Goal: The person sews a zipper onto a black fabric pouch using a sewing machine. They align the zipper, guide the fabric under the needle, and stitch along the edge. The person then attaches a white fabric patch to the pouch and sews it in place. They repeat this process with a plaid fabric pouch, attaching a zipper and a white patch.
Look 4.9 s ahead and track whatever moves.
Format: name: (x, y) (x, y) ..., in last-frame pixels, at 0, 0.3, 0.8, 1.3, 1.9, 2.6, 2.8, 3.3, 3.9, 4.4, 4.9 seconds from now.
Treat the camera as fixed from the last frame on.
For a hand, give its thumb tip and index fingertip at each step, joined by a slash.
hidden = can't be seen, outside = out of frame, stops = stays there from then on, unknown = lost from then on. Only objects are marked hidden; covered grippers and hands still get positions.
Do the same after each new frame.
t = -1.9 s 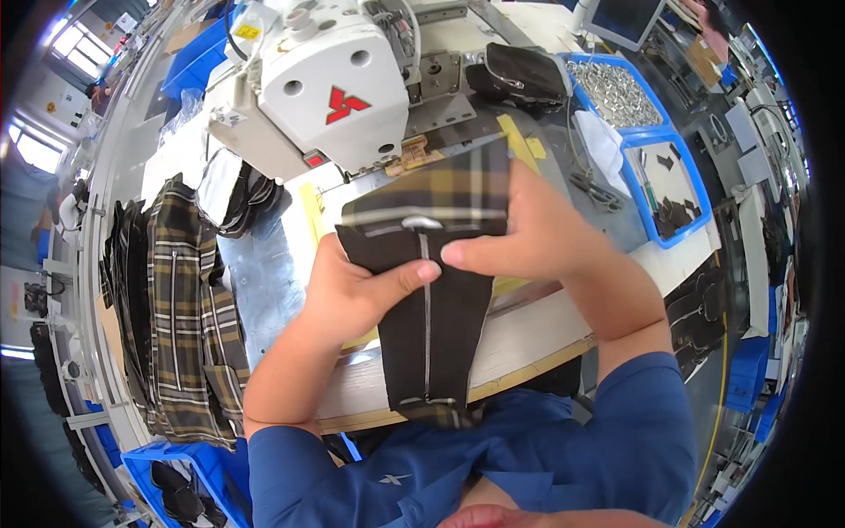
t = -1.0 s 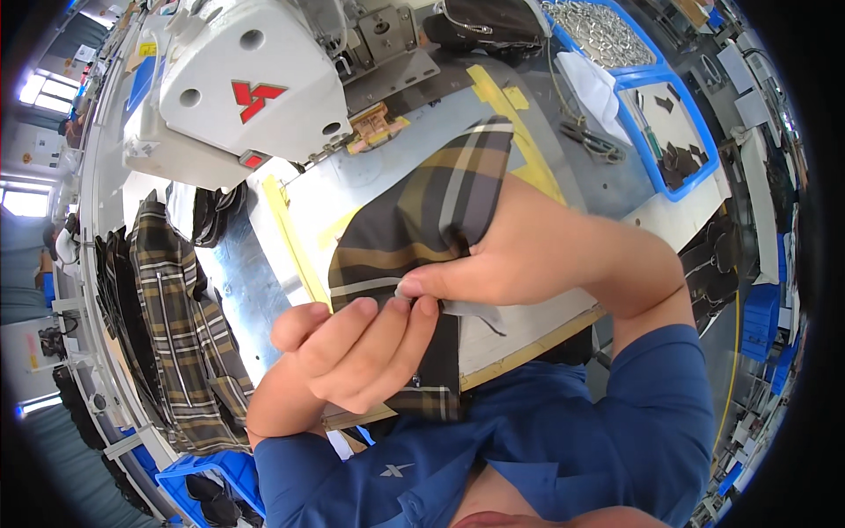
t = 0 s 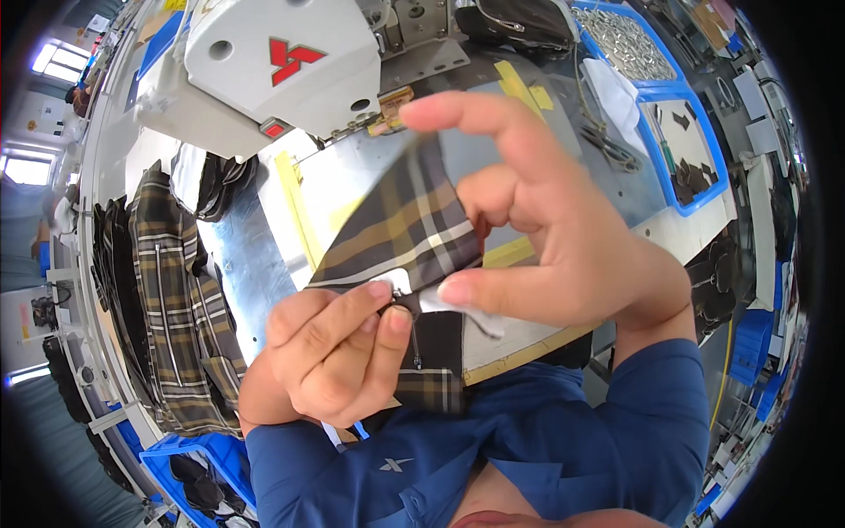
black zippered fabric panel with plaid ends: (420, 301) (421, 315) (441, 333) (428, 331) (417, 338) (429, 351) (437, 343) (421, 328) (454, 247) (452, 239) (449, 234)
left hand: (387, 304)/(401, 317) (394, 323)/(412, 339) (416, 338)/(420, 355) (411, 331)/(401, 334) (372, 340)/(378, 317) (410, 352)/(401, 327) (430, 356)/(421, 322) (403, 288)/(403, 271) (409, 201)/(373, 141) (441, 242)/(410, 153) (442, 240)/(409, 155)
right hand: (449, 292)/(417, 197) (458, 260)/(441, 247) (452, 295)/(432, 282) (450, 309)/(436, 292) (453, 323)/(446, 316) (459, 326)/(451, 319) (460, 315)/(451, 311) (434, 294)/(426, 264) (422, 135)/(444, 126) (430, 133)/(457, 132) (434, 192)/(428, 146)

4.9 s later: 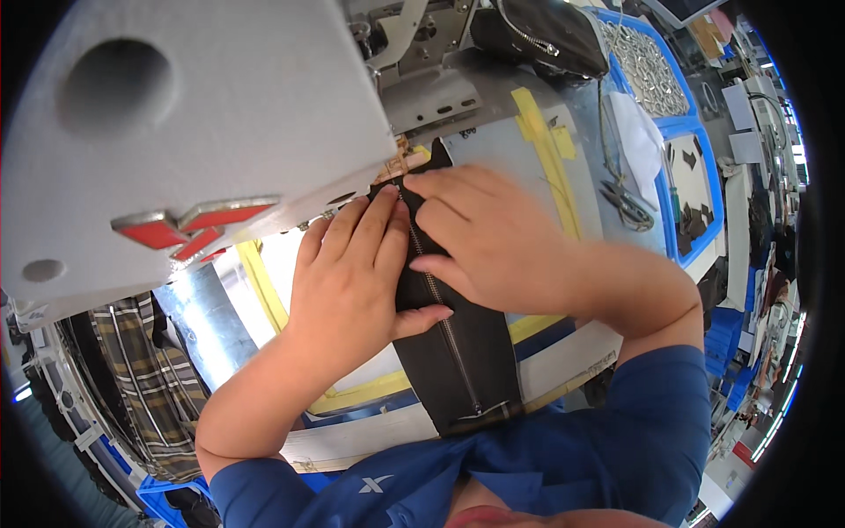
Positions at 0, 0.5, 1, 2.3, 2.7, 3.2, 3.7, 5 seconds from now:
black zippered fabric panel with plaid ends: (446, 317) (446, 319) (441, 321) (451, 315) (450, 317) (446, 314) (439, 321) (411, 323)
small dark leather tab: hidden hidden hidden (407, 200) (406, 196) (404, 199) (394, 203) (360, 203)
left hand: (433, 310)/(395, 210) (428, 309)/(395, 210) (411, 299)/(385, 203) (444, 308)/(429, 256) (440, 312)/(426, 255) (432, 302)/(401, 220) (422, 302)/(387, 224) (403, 295)/(354, 234)
right hand: (428, 266)/(423, 209) (420, 270)/(419, 216) (669, 132)/(673, 136) (443, 217)/(417, 199) (435, 210)/(413, 200) (428, 210)/(416, 200) (419, 222)/(412, 205) (401, 236)/(378, 211)

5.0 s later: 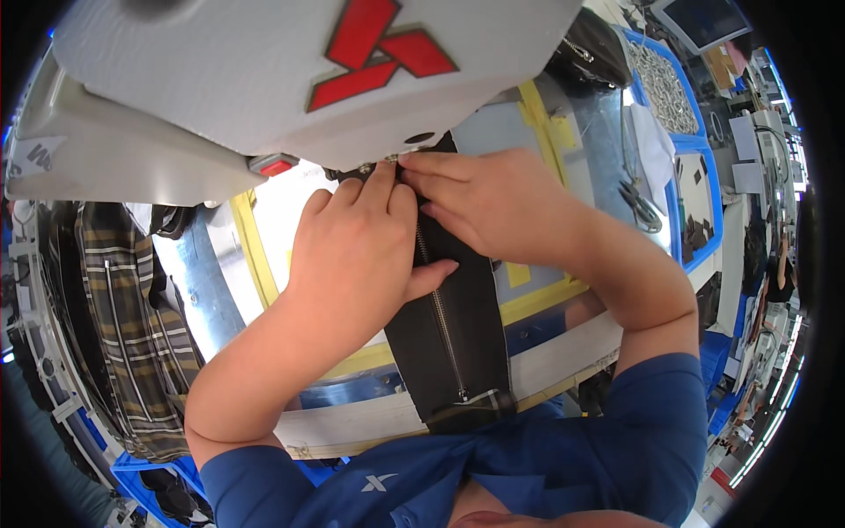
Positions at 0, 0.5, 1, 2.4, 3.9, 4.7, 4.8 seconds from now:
black zippered fabric panel with plaid ends: (438, 297) (438, 299) (462, 281) (480, 291) (473, 283) (441, 288) (439, 288)
small dark leather tab: (400, 172) (394, 170) hidden (445, 160) hidden hidden hidden
silver metal D-ring: hidden hidden hidden (446, 173) (442, 164) (406, 167) (404, 167)
left hand: (431, 269)/(391, 202) (423, 265)/(397, 186) (445, 265)/(434, 188) (461, 279)/(443, 193) (448, 257)/(433, 179) (418, 227)/(390, 176) (417, 225)/(389, 174)
right hand: (436, 209)/(416, 182) (428, 209)/(419, 187) (657, 73)/(658, 78) (469, 180)/(460, 168) (470, 181)/(460, 167) (426, 173)/(426, 166) (425, 175)/(422, 166)

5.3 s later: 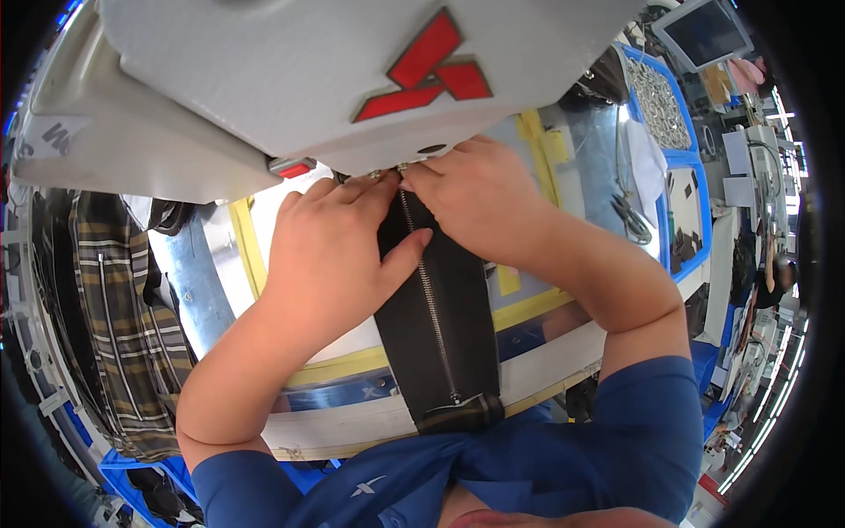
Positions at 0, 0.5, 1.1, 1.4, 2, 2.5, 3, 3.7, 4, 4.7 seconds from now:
black zippered fabric panel with plaid ends: (433, 301) (437, 300) (439, 314) (439, 312) (438, 309) (437, 302) (428, 293) (459, 383) stops
small dark pouch with white lining: (140, 193) (140, 193) (140, 193) (140, 193) (140, 193) (140, 193) (113, 201) (473, 332) (446, 309) (445, 321)
silver metal D-ring: (400, 178) hidden hidden hidden hidden hidden (391, 163) stops
left hand: (408, 239)/(384, 183) (423, 254)/(396, 175) (446, 290)/(393, 178) (443, 286)/(392, 176) (441, 283)/(389, 171) (438, 274)/(393, 169) (138, 224)/(135, 233) (407, 259)/(404, 217) (378, 249)/(388, 221) (398, 261)/(396, 244)
right hand: (426, 196)/(413, 166) (421, 227)/(419, 165) (423, 268)/(419, 173) (423, 263)/(419, 168) (420, 264)/(417, 166) (420, 257)/(415, 159) (415, 248)/(414, 159) (454, 266)/(426, 210) (447, 244)/(453, 224) (436, 263)/(431, 249)

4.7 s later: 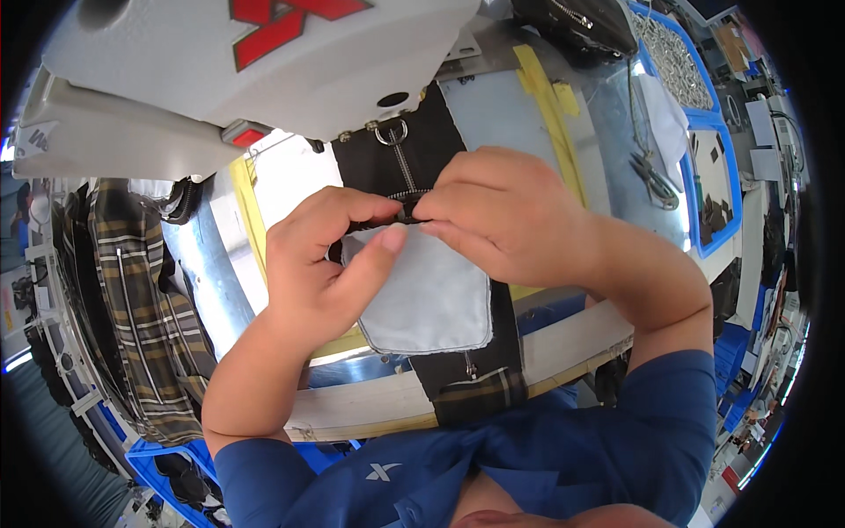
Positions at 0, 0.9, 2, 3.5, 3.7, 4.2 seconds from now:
small dark pouch with white lining: (425, 288) (429, 292) (415, 192) (410, 196) (414, 194) (418, 191)
left hand: (393, 230)/(389, 212) (388, 236)/(385, 227) (345, 147)/(331, 135) (342, 152)/(334, 128) (344, 150)/(340, 130) (347, 148)/(340, 133)
right hand: (435, 231)/(426, 215) (427, 223)/(426, 216) (405, 113)/(425, 113) (408, 116)/(422, 111) (409, 113)/(430, 112) (416, 105)/(434, 103)

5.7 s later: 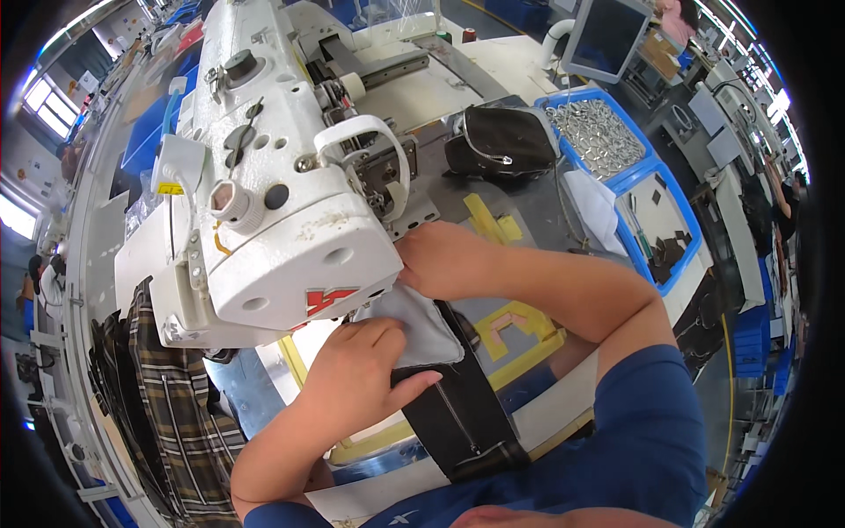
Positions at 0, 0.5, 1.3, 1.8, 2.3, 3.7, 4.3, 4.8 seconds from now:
black zippered fabric panel with plaid ends: (442, 389) (437, 399) (438, 406) (436, 398) (443, 390) (416, 460) (418, 370) (356, 373)
small dark pouch with white lining: (412, 327) (398, 328) (393, 332) (394, 329) (406, 319) (310, 490) (479, 520) (499, 512)
silver metal D-ring: hidden hidden hidden hidden hidden (347, 485) (488, 508) (475, 496)
left hand: (430, 383)/(394, 349) (422, 396)/(393, 350) (416, 404)/(388, 359) (413, 402)/(387, 352) (428, 396)/(417, 339) (262, 442)/(225, 421) (485, 510)/(491, 488) (361, 444)/(332, 364)
right hand: (397, 274)/(415, 268) (394, 275)/(397, 270) (390, 270)/(400, 268) (393, 278)/(400, 273) (407, 266)/(415, 261) (497, 472)/(503, 446) (494, 485)/(459, 454) (473, 482)/(436, 457)

